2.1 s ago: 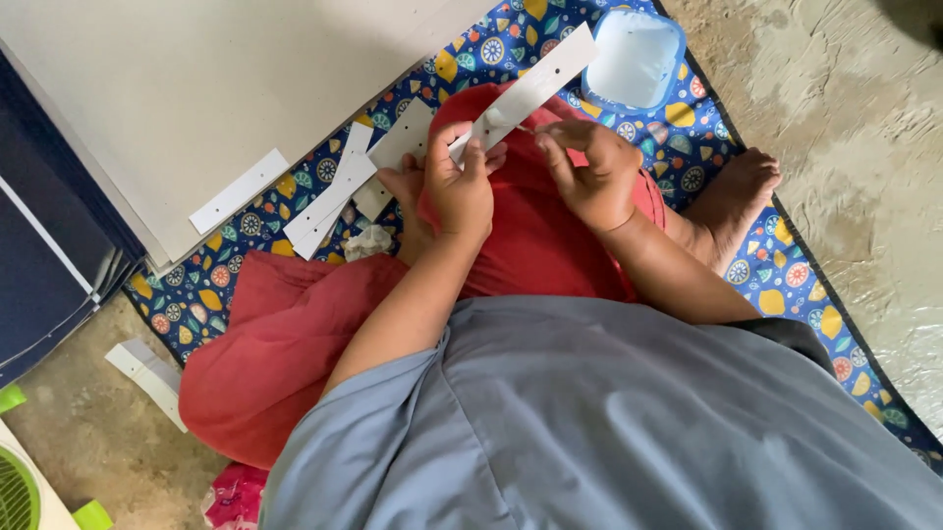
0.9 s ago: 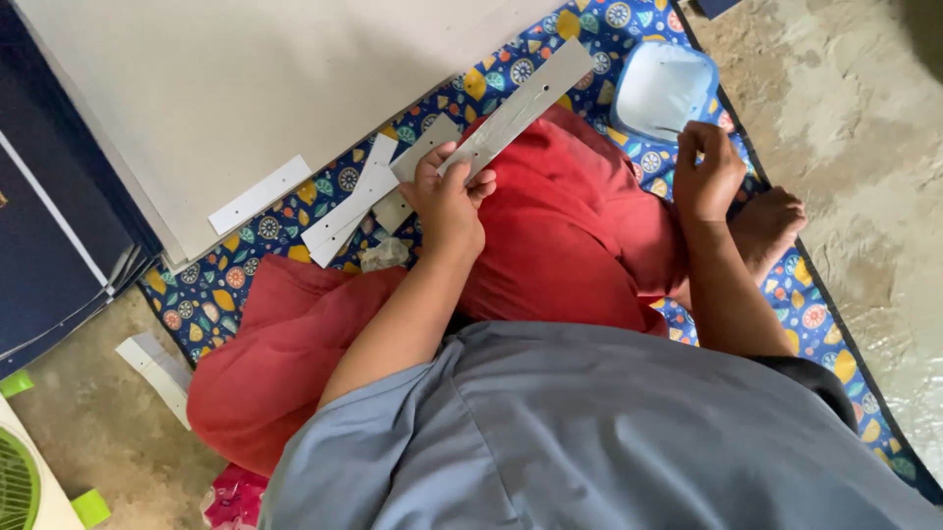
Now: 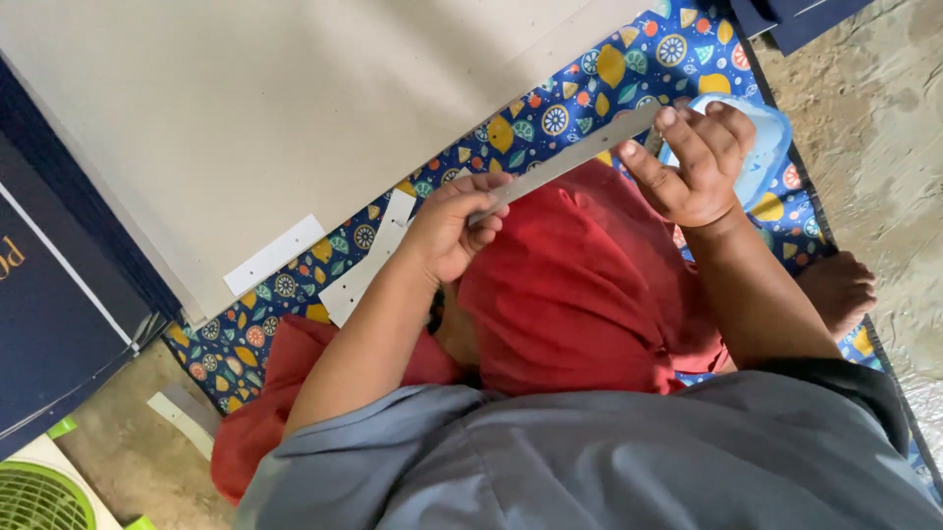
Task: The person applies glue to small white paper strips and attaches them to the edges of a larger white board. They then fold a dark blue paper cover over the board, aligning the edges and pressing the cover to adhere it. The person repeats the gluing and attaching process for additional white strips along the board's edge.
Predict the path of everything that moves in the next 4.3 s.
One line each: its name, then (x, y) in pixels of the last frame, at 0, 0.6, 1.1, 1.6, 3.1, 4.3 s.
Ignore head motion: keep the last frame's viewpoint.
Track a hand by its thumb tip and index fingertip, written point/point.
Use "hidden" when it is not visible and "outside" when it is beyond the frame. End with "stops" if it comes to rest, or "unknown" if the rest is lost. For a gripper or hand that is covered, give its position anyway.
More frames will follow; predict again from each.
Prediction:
white paper strip with two holes: (567, 159) (551, 116) (536, 116) (530, 108) (401, 134) (489, 99)
large off-white board sheet: (280, 112) (280, 112) (294, 130) (304, 142) (356, 180) (347, 172)
left hand: (490, 200)/(500, 179) (445, 160)/(425, 129) (444, 165)/(441, 135) (428, 189)/(426, 170) (430, 191)/(436, 179) (467, 188)/(472, 179)
right hand: (627, 142)/(613, 140) (616, 123)/(617, 79) (592, 126)/(599, 82) (587, 133)/(599, 85) (413, 162)/(418, 140) (488, 133)/(503, 111)

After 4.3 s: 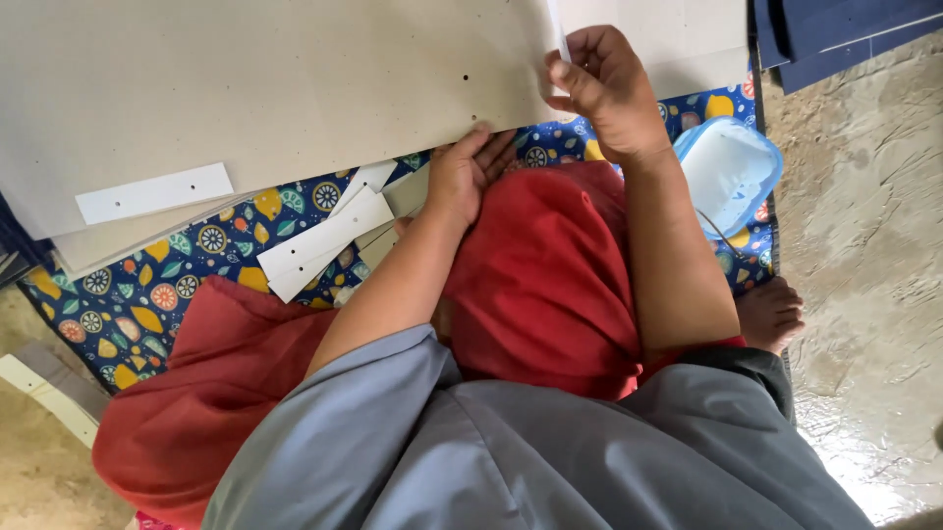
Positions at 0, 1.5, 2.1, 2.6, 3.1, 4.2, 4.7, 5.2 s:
white paper strip with two holes: (558, 29) (499, 72) (506, 70) (543, 65) (611, 74) (534, 96) (514, 109) (515, 106)
large off-white board sheet: (317, 81) (313, 78) (317, 84) (304, 84) (329, 35) (312, 52) (308, 59) (307, 61)
left hand: (482, 131)/(484, 123) (448, 123)/(473, 124) (453, 124)/(470, 125) (444, 122)/(475, 122) (478, 103)/(488, 116) (480, 127)/(486, 113) (474, 121)/(485, 117) (469, 122)/(480, 119)
right hand: (552, 71)/(565, 49) (554, 91)/(566, 41) (560, 93)/(572, 43) (601, 68)/(606, 21) (581, 50)/(555, 43) (570, 112)/(568, 69) (556, 120)/(544, 65) (556, 125)/(544, 74)

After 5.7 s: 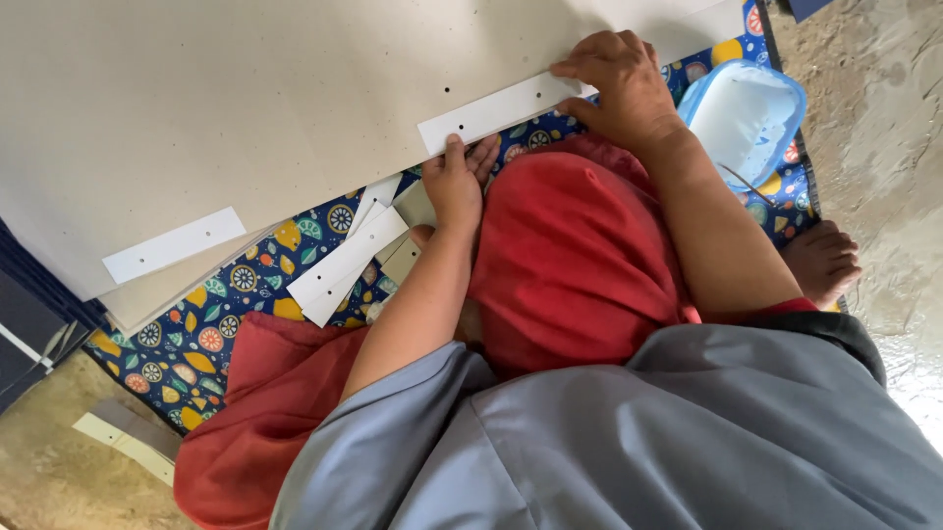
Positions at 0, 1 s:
white paper strip with two holes: (501, 109) (494, 67)
large off-white board sheet: (280, 100) (289, 37)
left hand: (451, 138)/(462, 131) (458, 101)/(466, 100)
right hand: (568, 109)/(559, 68) (562, 47)/(549, 34)

